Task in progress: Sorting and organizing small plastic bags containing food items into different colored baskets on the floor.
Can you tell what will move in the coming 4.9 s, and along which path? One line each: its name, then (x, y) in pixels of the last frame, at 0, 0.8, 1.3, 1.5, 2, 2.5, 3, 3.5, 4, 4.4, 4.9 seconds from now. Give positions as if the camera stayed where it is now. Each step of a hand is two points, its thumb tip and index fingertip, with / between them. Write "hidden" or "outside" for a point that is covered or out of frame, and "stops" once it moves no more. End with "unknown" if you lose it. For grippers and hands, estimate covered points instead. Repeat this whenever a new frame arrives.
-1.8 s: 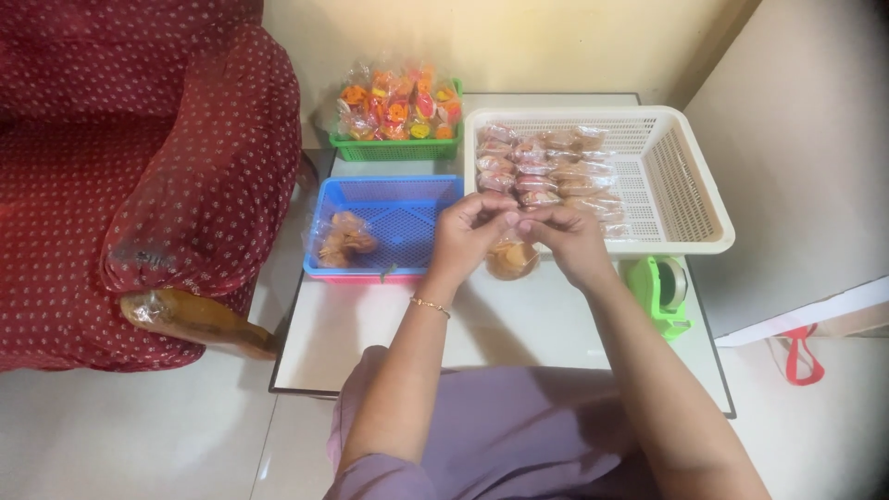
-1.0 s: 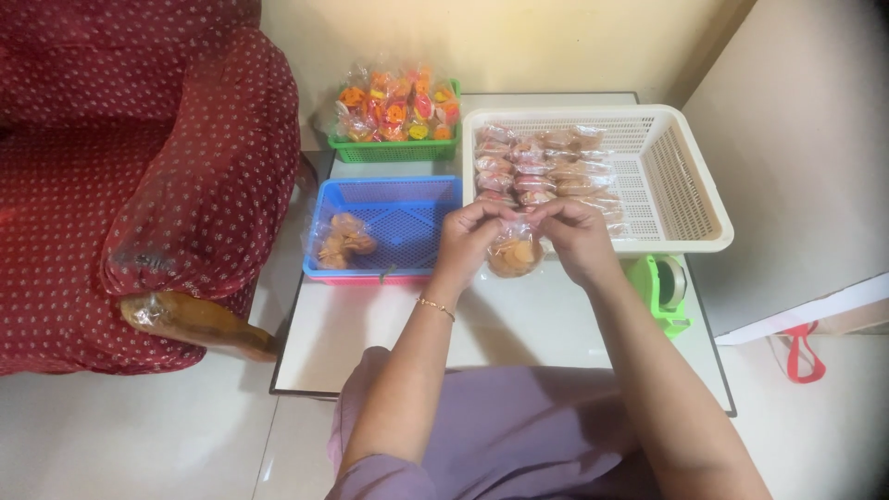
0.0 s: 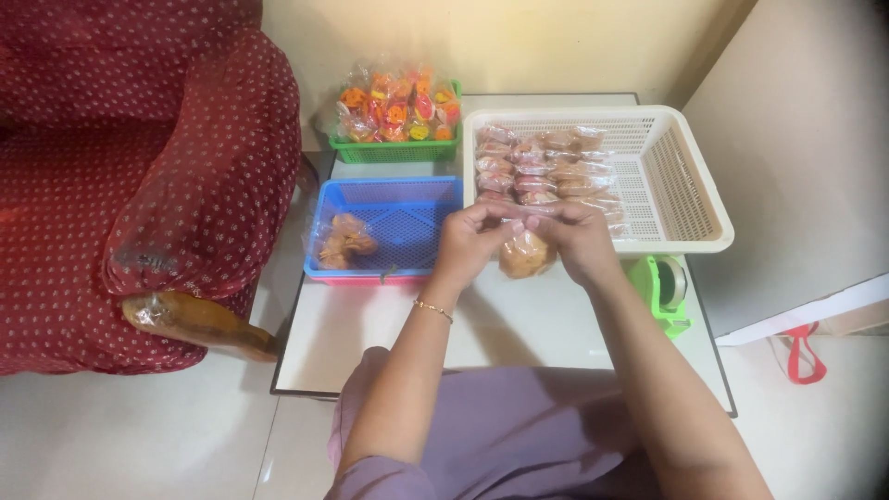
small clear bag of brown snacks: (524, 250) (526, 246) (530, 250) (528, 248) (521, 230) (521, 225) (524, 224) (535, 226) (575, 241) (590, 247) (584, 242)
left hand: (522, 228)/(517, 212) (517, 221)/(517, 210) (509, 221)/(520, 204) (519, 213)/(522, 217) (519, 215)/(513, 204) (507, 200)/(513, 199) (524, 211)/(518, 204) (532, 217)/(525, 206) (572, 232)/(567, 218) (587, 242)/(584, 224) (582, 237)/(578, 220)
right hand: (533, 227)/(536, 219) (530, 222)/(532, 212) (538, 222)/(536, 220) (542, 224)/(533, 224) (533, 222)/(534, 193) (541, 203)/(535, 200) (551, 199)/(543, 198) (585, 182)/(575, 179) (686, 284)/(687, 283) (675, 311)/(680, 309) (678, 315)/(684, 316)

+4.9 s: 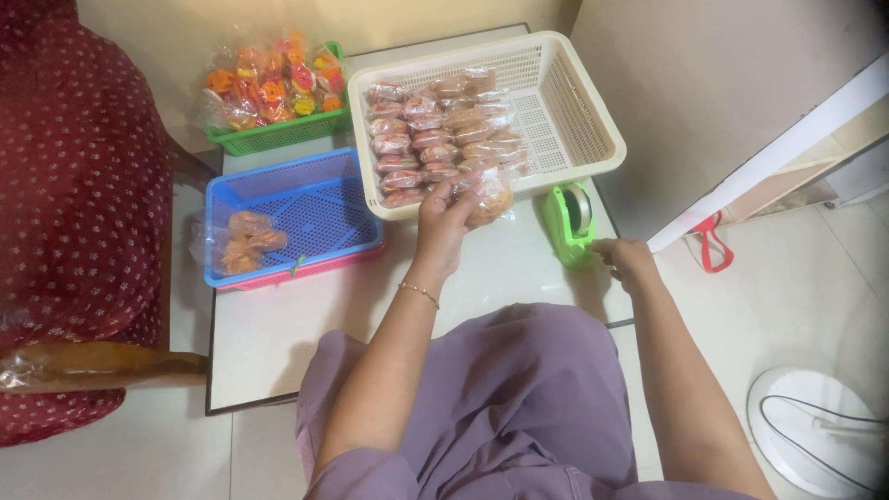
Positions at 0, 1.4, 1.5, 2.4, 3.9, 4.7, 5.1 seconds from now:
small clear bag of brown snacks: (486, 196) (465, 189) (469, 185) (460, 178) (419, 179) (416, 191) (413, 190)
left hand: (481, 191)/(476, 174) (464, 185)/(454, 164) (461, 189)/(451, 167) (456, 191)/(444, 171) (428, 192)/(413, 173) (412, 185)/(404, 180) (420, 198)/(408, 187)
right hand: (597, 247)/(603, 247) (503, 213)/(498, 194) (488, 209)/(492, 163) (467, 181)/(484, 154) (410, 203)/(416, 179) (428, 203)/(435, 187) (422, 201)/(432, 192)

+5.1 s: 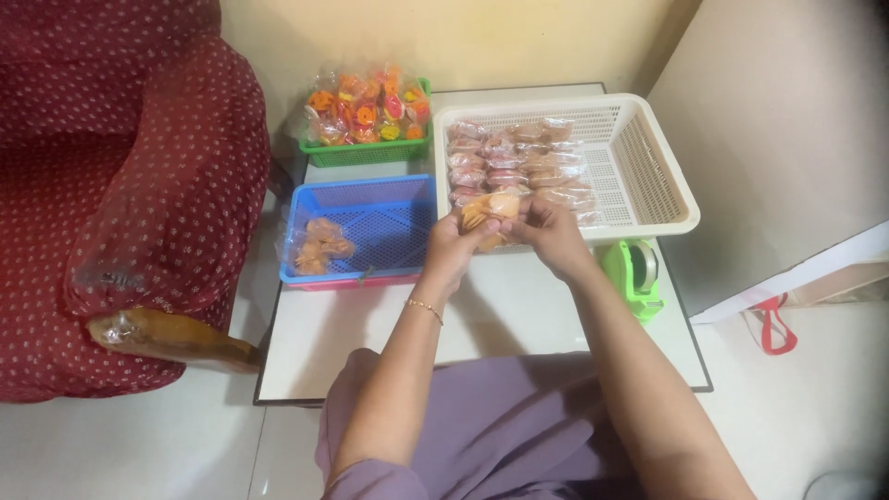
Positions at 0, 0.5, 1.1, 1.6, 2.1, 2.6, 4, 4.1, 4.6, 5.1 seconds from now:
small clear bag of brown snacks: (490, 217) (498, 208) (591, 176) (593, 173) (545, 136) (533, 153) hidden hidden hidden hidden
small clear bag of round orange crackers: (332, 247) (332, 247) (332, 247) (332, 247) (332, 247) (332, 247) (333, 231) (336, 231) (373, 241) (443, 206)
left hand: (497, 225)/(483, 213) (488, 202)/(488, 204) (487, 212)/(489, 202) (527, 199)/(525, 186) (537, 143)/(535, 128) (527, 153)/(525, 153) (312, 231)/(316, 223) (321, 233)/(324, 227) (340, 226)/(342, 226) (443, 236)/(414, 173)
right hand: (499, 228)/(509, 221) (489, 224)/(510, 197) (583, 194)/(602, 173) (590, 184)/(606, 163) (550, 151)/(553, 129) (545, 157)/(537, 140) (350, 231)/(334, 218) (345, 240)/(336, 230) (378, 215)/(383, 217) (448, 187)/(445, 186)

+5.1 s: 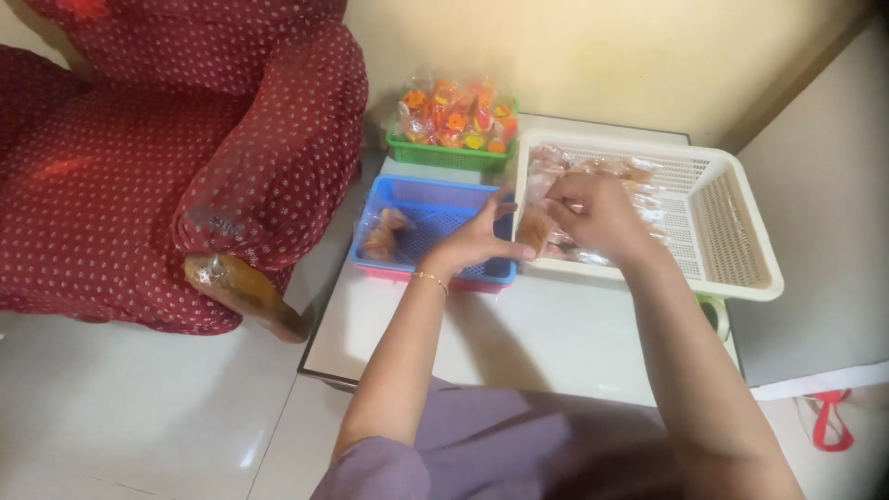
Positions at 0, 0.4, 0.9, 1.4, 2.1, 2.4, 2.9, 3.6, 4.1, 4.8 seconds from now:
small clear bag of round orange crackers: (535, 226) (575, 251) (559, 232) (552, 227) (579, 253) (578, 264) (582, 274) (585, 291) (581, 289) (597, 289)
left hand: (534, 257)/(508, 188) (583, 279)/(577, 246) (577, 240)/(558, 218) (571, 239)/(550, 215) (576, 234)/(576, 234) (578, 235)/(576, 239) (587, 244)/(585, 244) (593, 272)/(598, 268) (595, 263)/(591, 257) (603, 268)/(600, 250)
right hand: (551, 209)/(549, 207) (625, 219)/(616, 207) (589, 264)/(592, 230) (586, 275)/(581, 252) (607, 237)/(603, 241) (624, 224)/(614, 222) (619, 252)/(618, 234) (617, 243)/(614, 243) (625, 259)/(619, 252) (644, 249)/(634, 243)

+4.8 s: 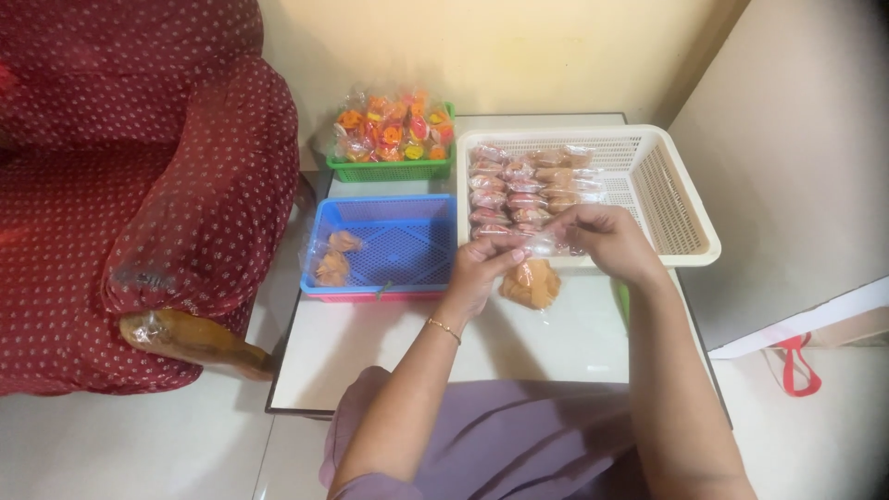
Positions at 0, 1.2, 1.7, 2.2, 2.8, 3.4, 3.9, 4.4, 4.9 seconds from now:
small clear bag of round orange crackers: (531, 276) (535, 275) (520, 258) (517, 270) (503, 276) (504, 269) (515, 265) stops
left hand: (526, 256)/(523, 239) (532, 257)/(530, 252) (513, 238)/(511, 240) (506, 229)/(500, 218) (488, 225)/(486, 226) (497, 220)/(495, 209) (517, 239)/(510, 229) (512, 240)/(511, 227) (516, 248)/(514, 235)
right hand: (561, 232)/(551, 228) (546, 241)/(535, 224) (523, 237)/(523, 227) (518, 242)/(518, 237) (507, 253)/(500, 237) (511, 250)/(509, 240) (520, 244)/(520, 233) (526, 240)/(521, 230) (527, 237)/(522, 233)

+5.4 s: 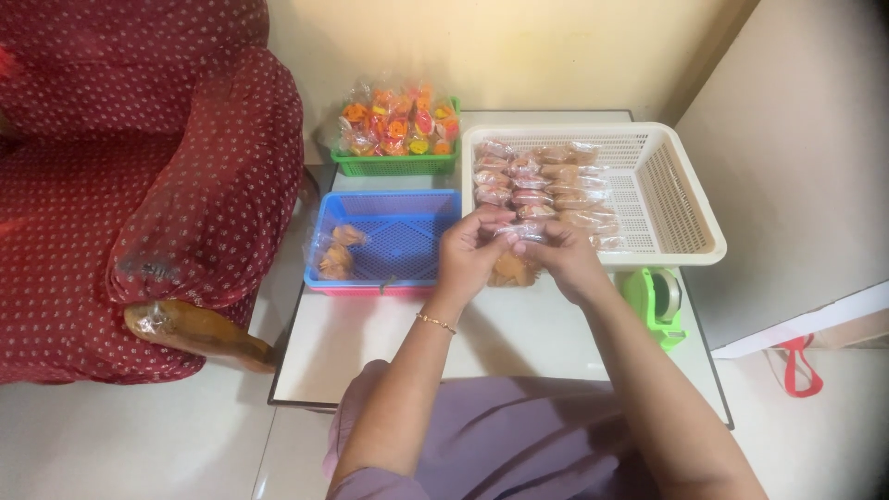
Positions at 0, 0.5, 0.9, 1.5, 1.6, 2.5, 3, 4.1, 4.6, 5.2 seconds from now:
small clear bag of round orange crackers: (515, 261) (519, 262) (519, 258) (518, 260) (517, 258) (515, 246) (524, 243) (520, 236) (522, 231) (527, 229)
left hand: (518, 238)/(514, 215) (513, 243)/(508, 231) (515, 235)/(512, 217) (518, 240)/(513, 224) (514, 238)/(511, 223) (514, 234)/(503, 211) (521, 238)/(516, 221) (501, 221)/(509, 215) (504, 219)/(515, 210) (521, 227)/(515, 217)
right hand: (516, 249)/(515, 235) (531, 243)/(532, 238) (526, 243)/(527, 233) (531, 239)/(524, 226) (537, 239)/(521, 228) (525, 240)/(530, 204) (544, 227)/(539, 214) (539, 223)/(540, 221) (554, 213)/(543, 213) (538, 216)/(537, 216)

